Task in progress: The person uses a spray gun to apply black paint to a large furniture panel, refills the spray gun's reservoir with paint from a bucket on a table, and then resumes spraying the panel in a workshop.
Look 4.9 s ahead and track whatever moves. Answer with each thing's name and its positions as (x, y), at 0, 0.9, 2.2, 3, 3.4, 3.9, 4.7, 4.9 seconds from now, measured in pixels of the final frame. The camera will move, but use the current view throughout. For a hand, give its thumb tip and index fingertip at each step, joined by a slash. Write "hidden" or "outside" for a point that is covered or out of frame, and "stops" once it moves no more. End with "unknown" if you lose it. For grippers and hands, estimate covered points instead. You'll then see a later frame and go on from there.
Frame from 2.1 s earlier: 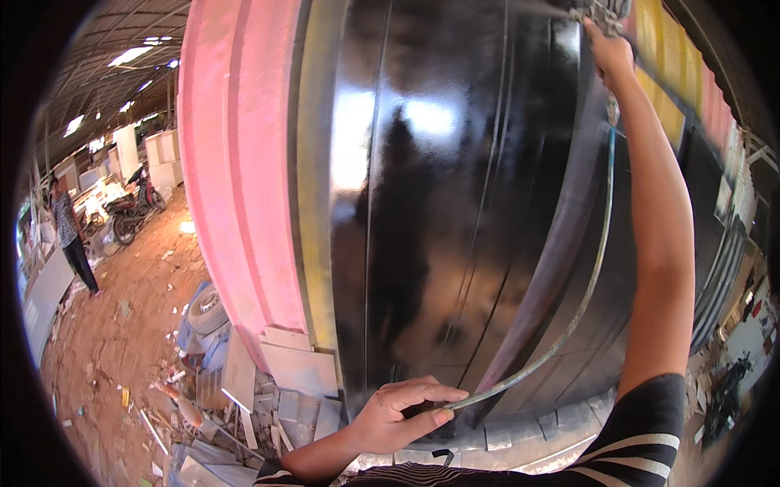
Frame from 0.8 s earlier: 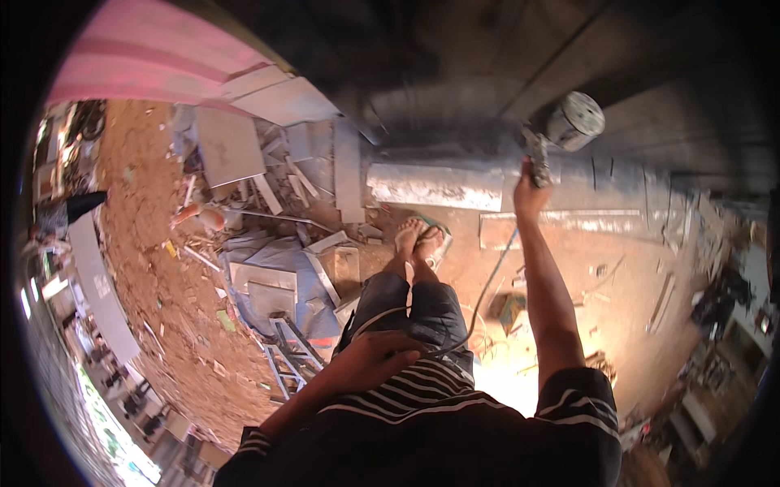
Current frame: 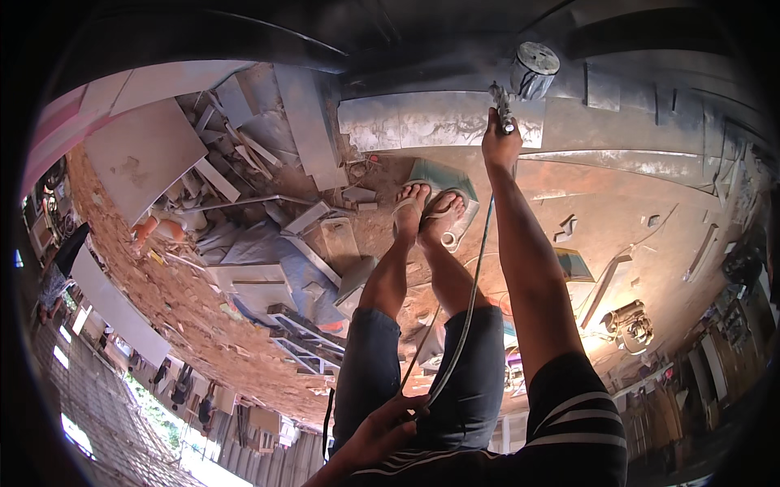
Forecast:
metal spray gun with paint cup: (508, 95) hidden hidden hidden hidden hidden (547, 99) (507, 103)
thin paint-stained air hose: (468, 319) outside hidden hidden hidden hidden (474, 441) (465, 378)
left hand: (415, 427)/(424, 399) outside unknown

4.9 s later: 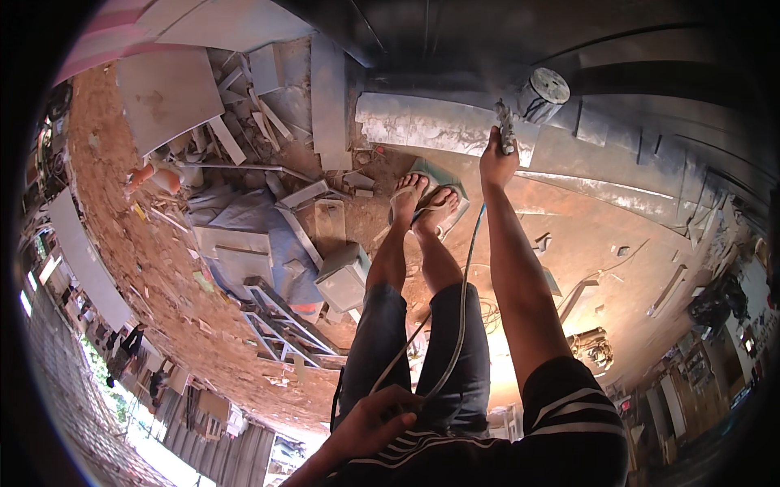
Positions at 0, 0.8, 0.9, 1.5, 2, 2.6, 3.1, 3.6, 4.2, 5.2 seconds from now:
metal spray gun with paint cup: (512, 114) (527, 97) (557, 95) hidden hidden hidden hidden hidden hidden (497, 105)
thin paint-stained air hose: (463, 317) (479, 337) (493, 394) hidden hidden hidden hidden hidden hidden (470, 300)
left hand: (415, 418)/(418, 402) (405, 438)/(417, 416) (402, 478)/(417, 456) unknown
right hand: (495, 128)/(498, 138) (510, 112)/(512, 119) (535, 114)/(535, 120) unknown

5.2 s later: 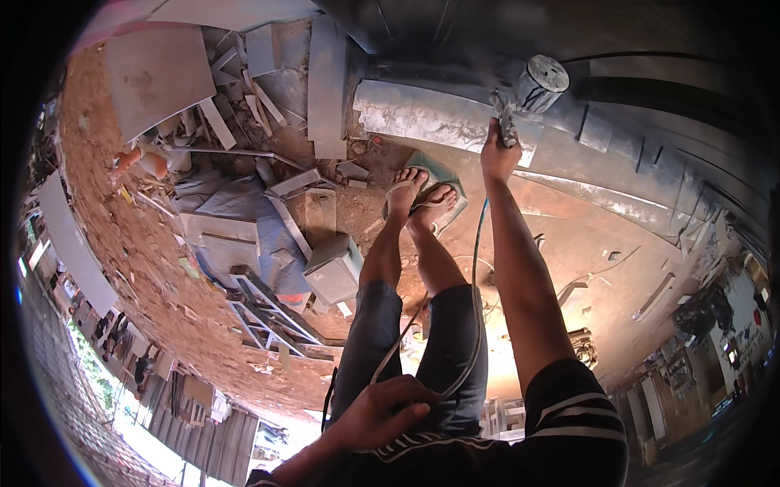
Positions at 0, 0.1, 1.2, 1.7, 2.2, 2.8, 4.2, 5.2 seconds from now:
metal spray gun with paint cup: (509, 106) (502, 103) (745, 157) hidden hidden hidden hidden (529, 81)
thin paint-stained air hose: (477, 317) (473, 301) outside hidden hidden hidden hidden (474, 427)
left hand: (425, 410)/(436, 396) (426, 396)/(436, 382) outside unknown
right hand: (493, 119)/(497, 129) (487, 116)/(491, 127) (712, 193)/(689, 182) unknown

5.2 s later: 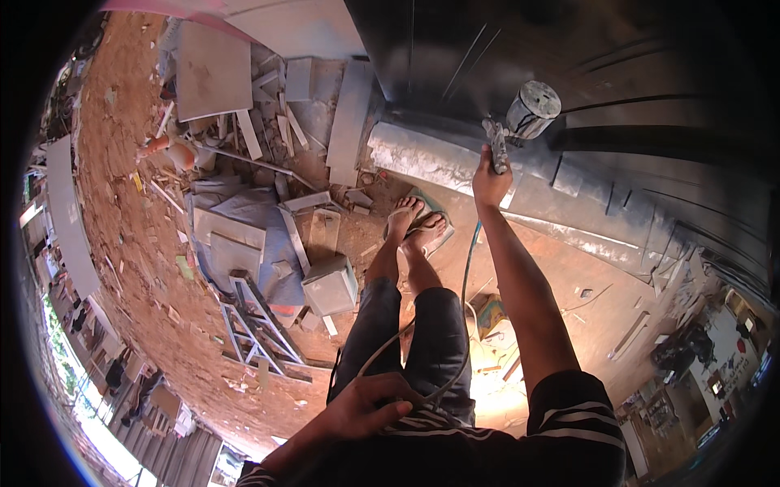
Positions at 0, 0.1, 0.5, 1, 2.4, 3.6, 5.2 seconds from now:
metal spray gun with paint cup: (502, 131) (491, 134) (463, 142) (461, 132) hidden hidden (499, 125)
thin paint-stained air hose: (466, 329) (457, 305) (433, 268) (426, 273) hidden hidden (458, 364)
left hand: (408, 407)/(415, 401) (410, 388)/(419, 382) (405, 341)/(412, 331) (397, 354)/(406, 342) outside unknown
right hand: (485, 147)/(488, 156) (475, 147)/(478, 155) (449, 148)/(454, 156) (446, 138)/(450, 142) unknown

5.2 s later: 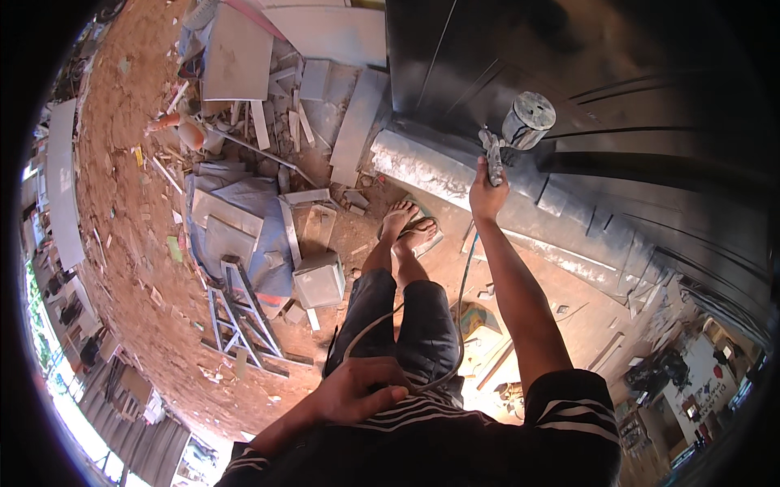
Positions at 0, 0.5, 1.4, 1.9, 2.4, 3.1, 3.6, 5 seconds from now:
metal spray gun with paint cup: (498, 144) (454, 150) (509, 131) hidden hidden hidden hidden (504, 110)
thin paint-stained air hose: (458, 323) (429, 257) (458, 322) outside hidden hidden hidden (480, 379)
left hand: (404, 394)/(405, 390) (402, 318)/(408, 314) (408, 382)/(408, 380) outside outside unknown
right hand: (483, 159)/(485, 167) (441, 156)/(444, 163) (485, 148)/(485, 154) unknown

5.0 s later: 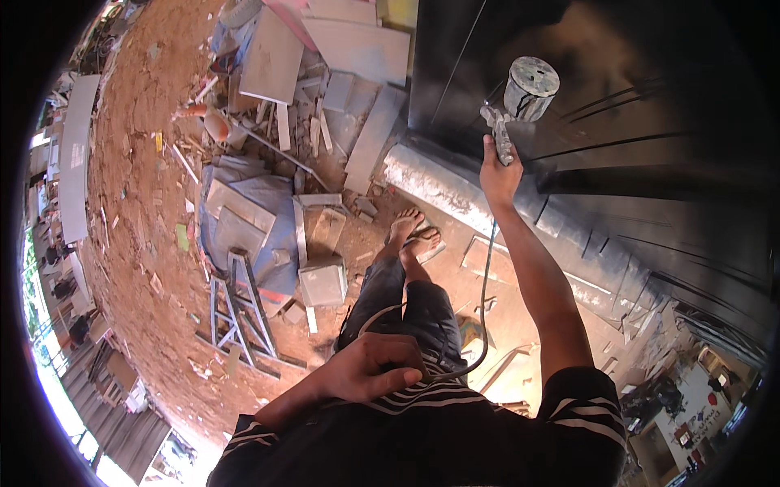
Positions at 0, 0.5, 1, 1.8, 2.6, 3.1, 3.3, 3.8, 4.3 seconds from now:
metal spray gun with paint cup: (505, 119) (457, 146) (441, 158) (521, 90) hidden hidden hidden hidden (587, 4)
thin paint-stained air hose: (483, 317) (440, 258) (421, 248) (476, 295) hidden hidden hidden hidden (478, 382)
left hand: (419, 378)/(415, 376) (408, 315)/(416, 317) (395, 295)/(403, 297) (413, 337)/(414, 337) outside/(439, 466) outside outside outside/(342, 481) (334, 454)/(368, 435)
right hand: (489, 136)/(493, 149) (444, 156)/(449, 163) (429, 162)/(434, 170) (498, 107)/(499, 115) unknown

